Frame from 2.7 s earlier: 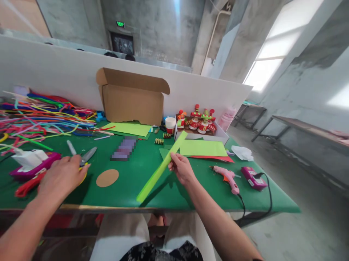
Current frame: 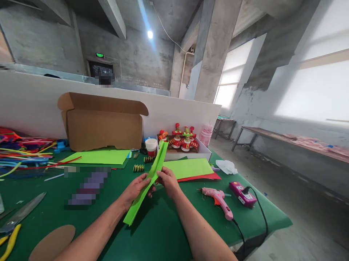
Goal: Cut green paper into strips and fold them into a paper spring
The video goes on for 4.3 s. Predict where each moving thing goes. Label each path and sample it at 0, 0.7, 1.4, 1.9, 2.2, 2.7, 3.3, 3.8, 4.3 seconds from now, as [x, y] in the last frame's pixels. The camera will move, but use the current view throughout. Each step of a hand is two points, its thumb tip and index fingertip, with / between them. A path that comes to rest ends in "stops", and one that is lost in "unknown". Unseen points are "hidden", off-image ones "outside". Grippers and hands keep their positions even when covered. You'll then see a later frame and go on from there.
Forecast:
left hand: [155, 178]/[155, 178] [157, 182]/[155, 186] stops
right hand: [154, 170]/[154, 172] [158, 164]/[156, 172] [152, 170]/[156, 176] [149, 173]/[153, 178] [156, 173]/[155, 169] [158, 165]/[155, 174] [162, 161]/[157, 173] stops

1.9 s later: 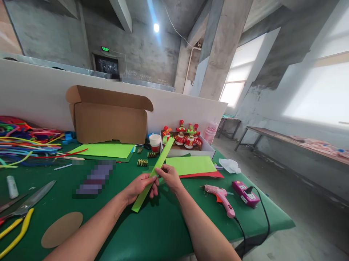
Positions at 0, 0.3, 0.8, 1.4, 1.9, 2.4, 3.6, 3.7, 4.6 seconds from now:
light green paper strip: [154, 173] [151, 171] [152, 172] [153, 172] [153, 173] [152, 173] [160, 168] [169, 161] [151, 164]
left hand: [160, 175]/[157, 184] [158, 172]/[156, 181] [159, 173]/[157, 182] [159, 174]/[157, 183] [159, 174]/[157, 183] [159, 174]/[158, 183] [160, 177]/[157, 186] [157, 174]/[154, 180] [146, 161]/[142, 169]
right hand: [153, 168]/[156, 173] [160, 168]/[159, 164] [162, 161]/[159, 169] [167, 157]/[160, 169] [166, 157]/[160, 168] [168, 155]/[161, 168] [158, 164]/[157, 169] [161, 161]/[161, 165] [167, 158]/[168, 165]

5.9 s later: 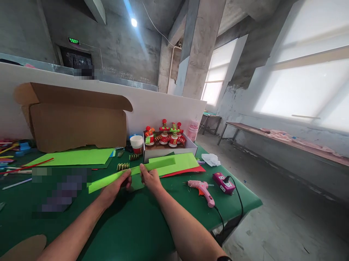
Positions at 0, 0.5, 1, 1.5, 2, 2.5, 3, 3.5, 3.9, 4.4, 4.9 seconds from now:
light green paper strip: [134, 170] [128, 168] [134, 168] [149, 161] [137, 200] [121, 193] [117, 194] [120, 194] [122, 195] [110, 219] [106, 224]
dark green paper strip: hidden hidden hidden hidden hidden hidden hidden [137, 150] [158, 105] [163, 182] [144, 193]
light green paper sheet: [176, 163] [176, 163] [176, 163] [176, 163] [176, 163] [176, 163] [176, 163] [171, 162] [167, 175] stops
left hand: [131, 169]/[130, 183] [126, 166]/[126, 179] [128, 165]/[130, 177] [125, 162]/[126, 174] [125, 167]/[132, 174] [123, 164]/[125, 168] [116, 165]/[116, 168] [121, 163]/[121, 168] [124, 165]/[125, 167] [136, 176]/[135, 178] [136, 176]/[133, 178]
right hand: [139, 162]/[142, 177] [160, 151]/[163, 166] [144, 159]/[137, 160] [159, 152]/[153, 155] [134, 174]/[136, 182] [119, 204]/[116, 223] unknown

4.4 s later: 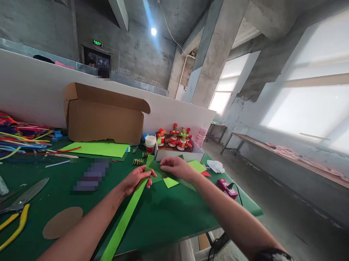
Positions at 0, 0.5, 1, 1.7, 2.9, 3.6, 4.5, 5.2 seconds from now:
light green paper strip: [133, 203] [127, 208] [130, 208] [129, 213] [122, 230] stops
dark green paper strip: [177, 178] [155, 188] [172, 192] stops
pink hot glue gun: [208, 189] [208, 189] [206, 188] [218, 177] [182, 182] stops
left hand: [154, 170]/[152, 172] [151, 171]/[149, 172] [156, 179]/[154, 175] [159, 181]/[156, 178] [161, 187]/[163, 183] [162, 187]/[163, 185] stops
right hand: [157, 166]/[161, 166] [153, 191]/[154, 193] [201, 187]/[202, 187] [213, 185]/[215, 187] [179, 191]/[180, 192] [178, 191]/[181, 192] stops

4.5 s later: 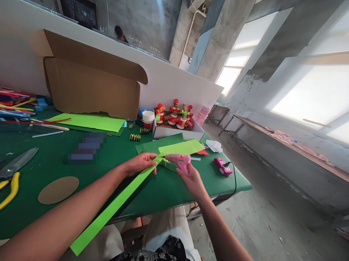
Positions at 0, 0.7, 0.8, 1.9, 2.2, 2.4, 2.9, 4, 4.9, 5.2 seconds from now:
light green paper strip: [121, 199] [121, 199] [121, 198] [121, 199] [121, 199] [121, 199] [120, 200] [118, 195] [120, 178] [121, 176]
dark green paper strip: [170, 167] [170, 167] [170, 167] [170, 167] [170, 167] [170, 167] [170, 167] [170, 167] [150, 158] [150, 147]
pink hot glue gun: [180, 160] [180, 160] [180, 160] [180, 161] [180, 161] [180, 160] [178, 160] [192, 161] [204, 169] [204, 169]
left hand: [160, 163]/[163, 161] [161, 163]/[163, 162] [160, 163]/[163, 160] [160, 164]/[163, 161] [160, 163]/[163, 162] [160, 163]/[163, 161] [160, 164]/[163, 162] [157, 154]/[157, 157] [144, 141]/[142, 143] [141, 137]/[139, 139]
right hand: [177, 168]/[181, 171] [176, 168]/[181, 171] [177, 167]/[180, 170] [177, 169]/[181, 171] [177, 168]/[180, 170] [177, 168]/[179, 168] [176, 168]/[178, 169] [191, 163]/[189, 167] [154, 160]/[155, 158] [154, 151]/[152, 151]

